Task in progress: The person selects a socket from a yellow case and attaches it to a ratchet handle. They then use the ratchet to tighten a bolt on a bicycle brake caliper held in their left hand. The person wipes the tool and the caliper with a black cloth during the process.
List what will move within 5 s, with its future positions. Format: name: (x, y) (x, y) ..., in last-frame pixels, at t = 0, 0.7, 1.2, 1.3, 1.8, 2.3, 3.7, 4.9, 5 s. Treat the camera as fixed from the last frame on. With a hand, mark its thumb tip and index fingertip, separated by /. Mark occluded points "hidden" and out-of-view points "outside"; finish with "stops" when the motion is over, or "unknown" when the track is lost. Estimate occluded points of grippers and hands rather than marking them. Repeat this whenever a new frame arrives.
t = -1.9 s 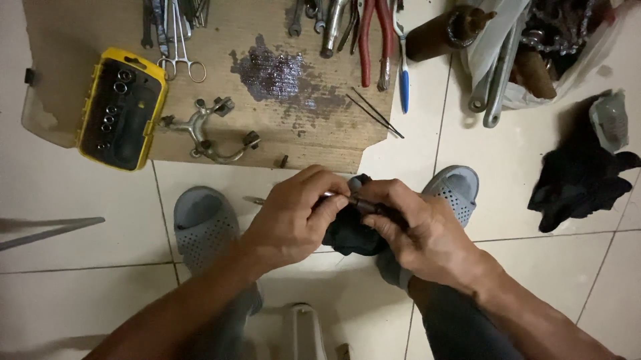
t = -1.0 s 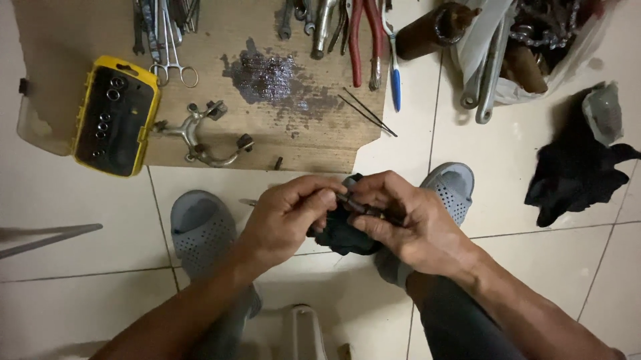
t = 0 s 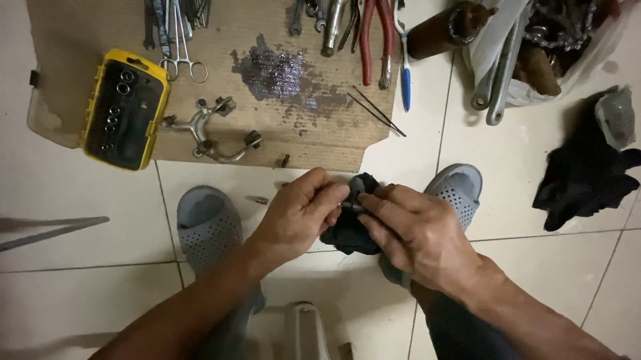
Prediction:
yellow and black ratchet driver: (361, 204) (360, 203) (374, 218) (377, 209) (363, 203) (379, 212) (388, 201) (410, 226) (424, 235)
chrome socket: (346, 203) (339, 200) (334, 197) (336, 196) (342, 197) (348, 198) (358, 174) (392, 219) hidden
black cloth with strap: (351, 229) (351, 229) (351, 229) (351, 229) (351, 229) (351, 229) (351, 229) (377, 239) (374, 244)
left hand: (342, 186)/(339, 202) (343, 186)/(343, 191) (327, 182)/(339, 187) (330, 184)/(340, 191) (336, 179)/(347, 187) (342, 187)/(352, 195) (332, 219)/(343, 197) (384, 217)/(377, 202) (383, 223)/(370, 223)
right hand: (368, 218)/(357, 208) (362, 216)/(354, 207) (371, 237)/(359, 204) (378, 228)/(368, 195) (375, 224)/(361, 202) (382, 225)/(365, 209) (393, 206)/(380, 187) (414, 235)/(401, 219) (410, 247)/(401, 225)

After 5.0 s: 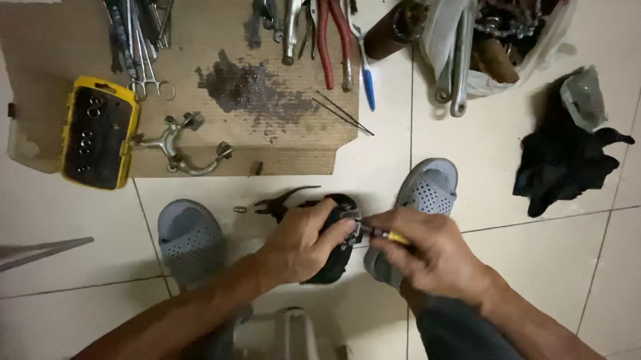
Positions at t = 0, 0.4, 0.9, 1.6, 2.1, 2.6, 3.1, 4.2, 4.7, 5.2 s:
yellow and black ratchet driver: (389, 236) (391, 264) (385, 261) (373, 197) (361, 211) (354, 242) (307, 230) (322, 225) (333, 246) (337, 255)
chrome socket: hidden hidden hidden (342, 168) (321, 177) (321, 180) (330, 164) hidden hidden hidden
black cloth with strap: (334, 248) (340, 246) (332, 250) (326, 217) (323, 232) (326, 236) (348, 224) (345, 222) (346, 224) (345, 250)
left hand: (349, 227)/(339, 228) (353, 218)/(342, 224) (342, 209)/(332, 219) (299, 174)/(321, 164) (332, 193)/(344, 176) (324, 192)/(340, 193) (317, 172)/(352, 173) (342, 234)/(342, 172) (347, 263)/(346, 237) (354, 277)/(342, 279)
right hand: (376, 249)/(366, 228) (380, 246)/(361, 241) (369, 240)/(353, 242) (376, 212)/(365, 189) (347, 231)/(355, 203) (364, 214)/(359, 203) (400, 203)/(397, 208) (364, 217)/(349, 198) (375, 214)/(374, 216) (381, 213)/(384, 228)

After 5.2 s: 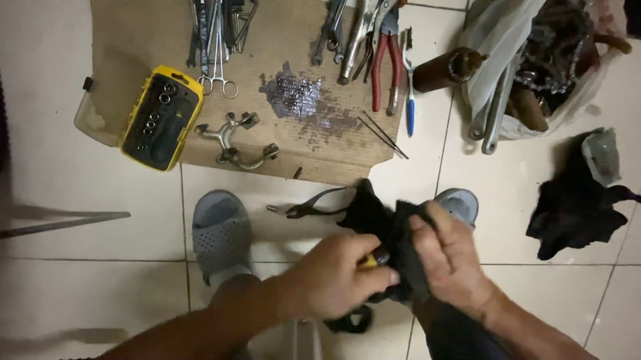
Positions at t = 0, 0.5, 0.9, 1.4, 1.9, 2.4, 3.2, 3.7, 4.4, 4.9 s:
yellow and black ratchet driver: (373, 260) (368, 242) (364, 227) (363, 210) (368, 206) (332, 220) (332, 221) (345, 209) (365, 207) (365, 214)
chrome socket: hidden hidden hidden (405, 183) (393, 186) (328, 173) (315, 187) (307, 190) (321, 185) (323, 193)
bicycle brake caliper: (232, 140) (232, 140) (232, 140) (232, 140) (232, 140) (232, 140) (232, 140) (241, 146) (301, 163) (302, 169)
black cloth with strap: (401, 248) (396, 253) (412, 223) (401, 216) (391, 224) (351, 216) (325, 222) stops
left hand: (388, 281)/(374, 283) (381, 246)/(390, 246) (371, 240)/(371, 235) (371, 233)/(355, 202) (371, 221)/(373, 206) (334, 205)/(341, 200) (212, 174)/(243, 183) (236, 151)/(250, 149) (298, 179)/(307, 185) (303, 188)/(307, 192)
right hand: (416, 227)/(417, 241) (422, 222)/(417, 227) (443, 196)/(431, 205) (402, 233)/(396, 192) (415, 222)/(413, 199) (356, 244)/(363, 198) (342, 245)/(322, 205) (344, 225)/(331, 198) (362, 228)/(347, 196) (360, 231)/(349, 202)

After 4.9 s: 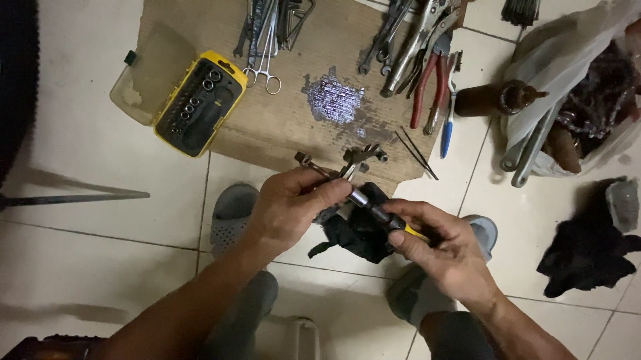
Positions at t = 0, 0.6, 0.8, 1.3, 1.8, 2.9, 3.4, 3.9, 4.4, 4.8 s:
yellow and black ratchet driver: (400, 225) (388, 229) (390, 228) (375, 220) (392, 232) (393, 236) (370, 206) (384, 212) (395, 229) (385, 227)
left hand: (342, 191)/(345, 196) (338, 179)/(337, 182) (340, 177)/(338, 191) (337, 169)/(337, 192) (342, 176)/(338, 195) (351, 184)/(352, 189) (341, 171)/(331, 197) (348, 173)/(345, 185) (357, 184)/(359, 191) (355, 194)/(356, 203)
right hand: (393, 242)/(385, 211) (375, 240)/(367, 218) (377, 239)/(373, 216) (370, 235)/(368, 206) (378, 241)/(368, 215) (382, 246)/(370, 225) (378, 217)/(380, 190) (386, 225)/(388, 201) (385, 243)/(371, 223) (391, 235)/(368, 229)

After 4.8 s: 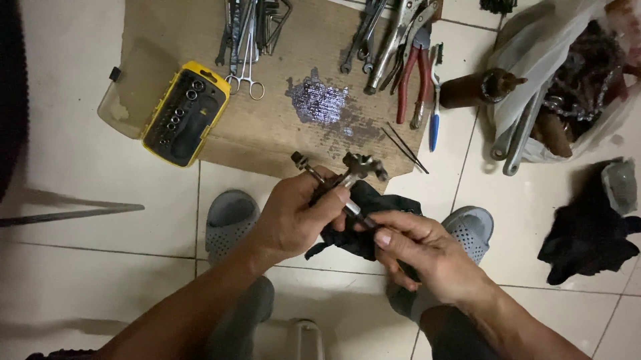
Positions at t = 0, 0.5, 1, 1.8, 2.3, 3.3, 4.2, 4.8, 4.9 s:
yellow and black ratchet driver: (376, 226) (369, 206) (379, 210) (387, 225) (388, 226) (378, 208) (393, 222) (382, 209) (382, 209)
chrome socket: (352, 209) (349, 195) (357, 193) (352, 203) (355, 204) (358, 197) stops
left hand: (342, 196)/(344, 204) (336, 181)/(332, 209) (338, 181)/(348, 191) (336, 201)/(338, 201) (334, 200)/(345, 199) (338, 195)/(343, 208) (347, 198)/(344, 200) stops
right hand: (382, 234)/(359, 229) (380, 216)/(378, 191) (384, 222)/(382, 199) (382, 239)/(370, 218) (384, 238)/(370, 220) (395, 215)/(385, 197) (381, 232)/(378, 200) (387, 227)/(389, 203) (390, 226)/(390, 202)

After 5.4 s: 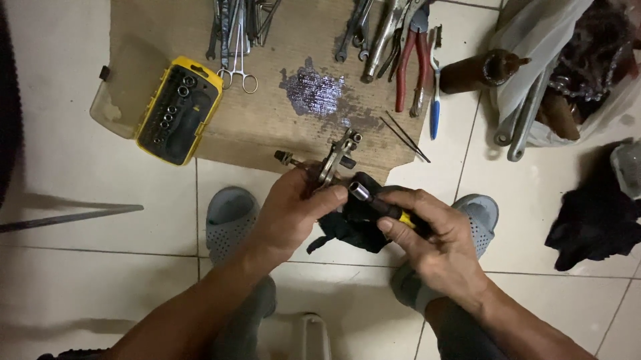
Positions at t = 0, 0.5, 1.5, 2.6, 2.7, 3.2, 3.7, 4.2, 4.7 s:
yellow and black ratchet driver: (398, 214) (393, 216) (395, 221) (369, 208) (385, 211) (390, 216) (386, 218) (383, 221) (380, 216)
bicycle brake caliper: (329, 164) (323, 163) (329, 169) (325, 168) (325, 166) (294, 146) (252, 130) (245, 134) (246, 133)
left hand: (338, 195)/(344, 191) (347, 192)/(345, 181) (351, 196)/(341, 184) (345, 193)/(336, 185) (347, 192)/(337, 185) (318, 162)/(309, 160) (273, 143)/(275, 135) (259, 145)/(251, 142) (279, 149)/(248, 145)
right hand: (384, 229)/(379, 200) (377, 229)/(374, 200) (379, 233)/(375, 207) (379, 224)/(375, 204) (382, 222)/(374, 204) (379, 229)/(376, 206) (381, 215)/(377, 201) (379, 216)/(374, 206) (370, 210)/(369, 201)

